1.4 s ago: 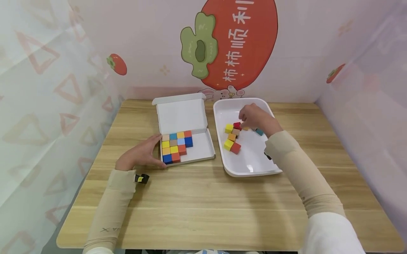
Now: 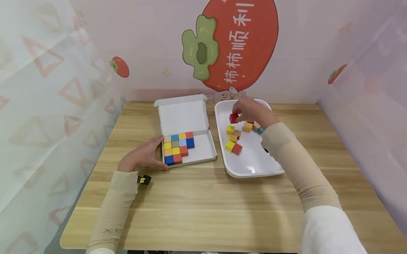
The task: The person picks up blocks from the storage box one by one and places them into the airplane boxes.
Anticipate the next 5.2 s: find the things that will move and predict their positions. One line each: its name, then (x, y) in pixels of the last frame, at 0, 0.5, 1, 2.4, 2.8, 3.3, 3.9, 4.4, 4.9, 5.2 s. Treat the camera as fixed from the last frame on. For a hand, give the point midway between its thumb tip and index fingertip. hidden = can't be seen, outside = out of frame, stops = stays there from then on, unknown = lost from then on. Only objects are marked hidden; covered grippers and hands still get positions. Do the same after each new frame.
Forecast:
red block: (233, 118) (206, 124) (198, 132) stops
red-orange block: (237, 149) (237, 149) (237, 149) (237, 149) (237, 149) (237, 148) (228, 142) (200, 149) (185, 154) (186, 157)
right hand: (234, 120) (206, 126) (198, 135) (226, 131) (239, 145) (240, 151) (229, 144) (200, 151) (186, 157) (186, 159)

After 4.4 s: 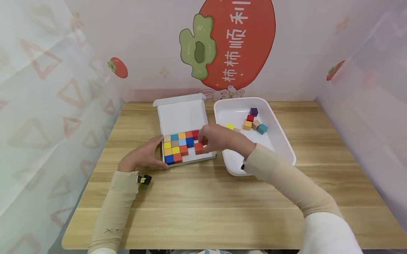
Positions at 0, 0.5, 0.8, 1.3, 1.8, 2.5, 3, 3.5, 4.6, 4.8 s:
red-orange block: (199, 148) (185, 153) stops
plain wooden block: (237, 131) (237, 131) (237, 131) (237, 131) (237, 131) (237, 131) (236, 132) (239, 128) (193, 138) (192, 143)
right hand: (199, 150) (186, 156) (186, 158) (186, 156) (188, 154) (231, 125) (235, 132) (238, 130) (192, 141) (191, 145)

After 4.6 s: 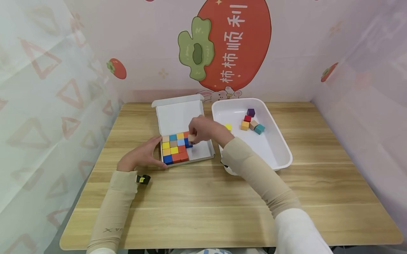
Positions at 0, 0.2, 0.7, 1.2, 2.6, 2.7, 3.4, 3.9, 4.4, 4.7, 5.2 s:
plain wooden block: (192, 138) (190, 143) (188, 147) stops
yellow block: (228, 128) (228, 128) (228, 128) (228, 128) (228, 128) (227, 128) (227, 123) (206, 138) (192, 152) stops
right hand: (191, 141) (190, 145) (188, 147) (188, 144) (230, 129) (229, 129) (229, 124) (208, 139) (193, 152) stops

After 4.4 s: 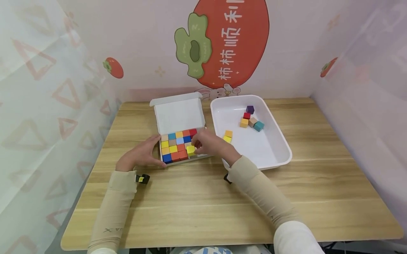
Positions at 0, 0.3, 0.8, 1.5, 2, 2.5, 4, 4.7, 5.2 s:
light orange block: (228, 133) (228, 133) (228, 133) (228, 133) (228, 134) (230, 129) (194, 138) stops
right hand: (192, 150) (191, 153) (193, 150) (230, 133) (230, 136) (233, 130) (195, 138) (211, 129) (228, 137)

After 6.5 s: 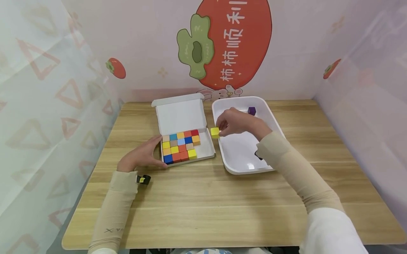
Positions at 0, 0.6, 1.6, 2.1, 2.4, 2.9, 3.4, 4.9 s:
yellow block: (215, 133) (197, 142) (197, 145) stops
light orange block: (245, 125) (245, 125) (245, 125) (245, 125) (245, 125) (244, 124) (244, 124) (201, 148)
right hand: (218, 134) (198, 143) (199, 144) (237, 120) (246, 124) (246, 125) (247, 124) (201, 151)

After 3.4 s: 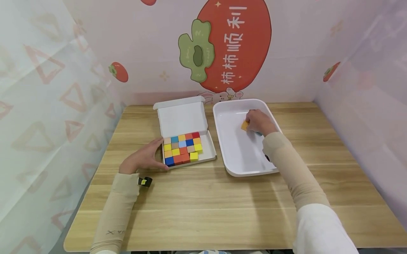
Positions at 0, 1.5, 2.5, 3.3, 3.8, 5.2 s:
light orange block: (245, 126) (202, 150) (201, 154) stops
teal block: (261, 130) (261, 130) (261, 130) (261, 130) (260, 131) (207, 128)
right hand: (247, 126) (203, 153) (206, 146) (261, 123) (261, 128) (205, 128)

